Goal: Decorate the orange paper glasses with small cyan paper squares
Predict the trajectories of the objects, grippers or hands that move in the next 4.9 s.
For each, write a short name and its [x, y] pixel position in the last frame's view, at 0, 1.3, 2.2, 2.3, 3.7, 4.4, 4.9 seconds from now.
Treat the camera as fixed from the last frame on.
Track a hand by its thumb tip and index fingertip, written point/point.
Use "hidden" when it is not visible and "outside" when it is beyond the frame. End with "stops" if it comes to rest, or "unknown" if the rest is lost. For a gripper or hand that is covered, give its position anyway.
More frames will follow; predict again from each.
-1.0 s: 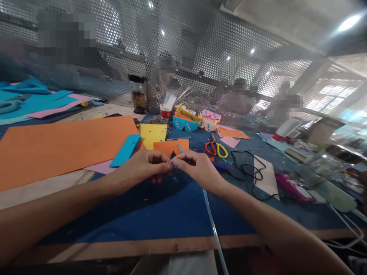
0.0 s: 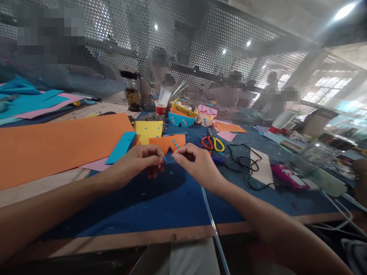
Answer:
left hand: [167, 162]/[162, 165] [163, 168]/[164, 173] [170, 165]/[168, 169] [169, 165]/[167, 170] [168, 160]/[167, 167] [167, 163]/[166, 170] [168, 164]/[166, 168]
right hand: [174, 155]/[174, 158] [173, 157]/[173, 161] [172, 162]/[173, 165] stops

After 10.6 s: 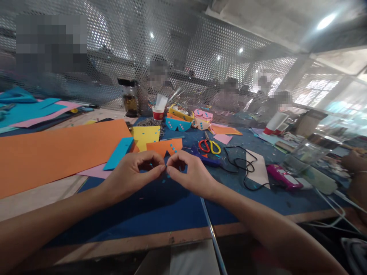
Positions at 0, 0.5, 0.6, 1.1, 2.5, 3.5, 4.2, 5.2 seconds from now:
right hand: [169, 169]/[169, 170] [169, 169]/[169, 170] [169, 169]/[169, 170] [168, 170]/[168, 171] [169, 164]/[169, 163] [170, 165]/[169, 167] stops

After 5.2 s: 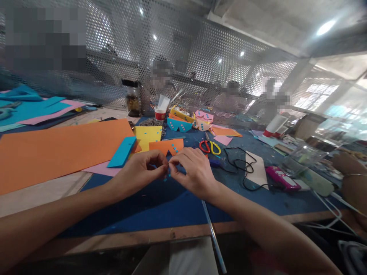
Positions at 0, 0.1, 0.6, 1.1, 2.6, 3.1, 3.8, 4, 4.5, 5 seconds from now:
small cyan paper square: [169, 166] [169, 166] [168, 160] [168, 160] [169, 161] [169, 160] [160, 152] [160, 155] [157, 164] [155, 173]
left hand: [169, 168]/[167, 171] [170, 168]/[167, 171] [170, 162]/[166, 166] [170, 161]/[166, 166] [169, 166]/[167, 168] [170, 162]/[167, 165] [161, 154]/[159, 157] [160, 156]/[158, 158] [160, 167]/[167, 170] [154, 144]/[156, 141]
right hand: [172, 162]/[172, 165] [173, 162]/[173, 165] [176, 158]/[174, 162] [173, 160]/[172, 160] [176, 162]/[175, 164] [172, 162]/[173, 163] [176, 155]/[176, 159] [186, 147]/[185, 153] [201, 147]/[200, 152] [211, 142]/[208, 144]

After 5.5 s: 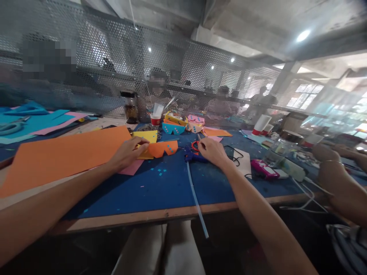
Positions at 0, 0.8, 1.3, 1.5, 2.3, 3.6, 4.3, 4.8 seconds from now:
orange paper glasses: [163, 147] [160, 149] [166, 143] [168, 138] [172, 141] stops
blue hot glue gun: [194, 157] [194, 150] [188, 140] [184, 141] [179, 152] stops
left hand: [149, 145]/[150, 144] [151, 146]/[151, 148] [153, 142]/[153, 146] [158, 138]/[157, 142] [162, 140]/[161, 142] [162, 143]/[162, 142] stops
right hand: [201, 145]/[200, 148] [198, 154]/[194, 145] [184, 148]/[184, 147] [179, 149]/[180, 150] [175, 159]/[183, 161] stops

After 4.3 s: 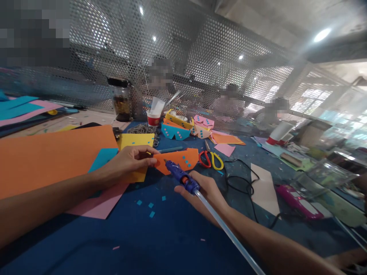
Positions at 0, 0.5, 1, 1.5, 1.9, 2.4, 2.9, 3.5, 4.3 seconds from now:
blue hot glue gun: [182, 176] [181, 176] [181, 176] [181, 176] [181, 176] [181, 176] [181, 175] [187, 170] [171, 198]
right hand: [175, 188]/[188, 190] [176, 189]/[186, 188] [176, 188]/[186, 188] [176, 189]/[187, 190] [176, 189]/[189, 191] [176, 187]/[189, 190] [176, 188]/[189, 191] [180, 185]/[184, 179] [175, 218]/[177, 205]

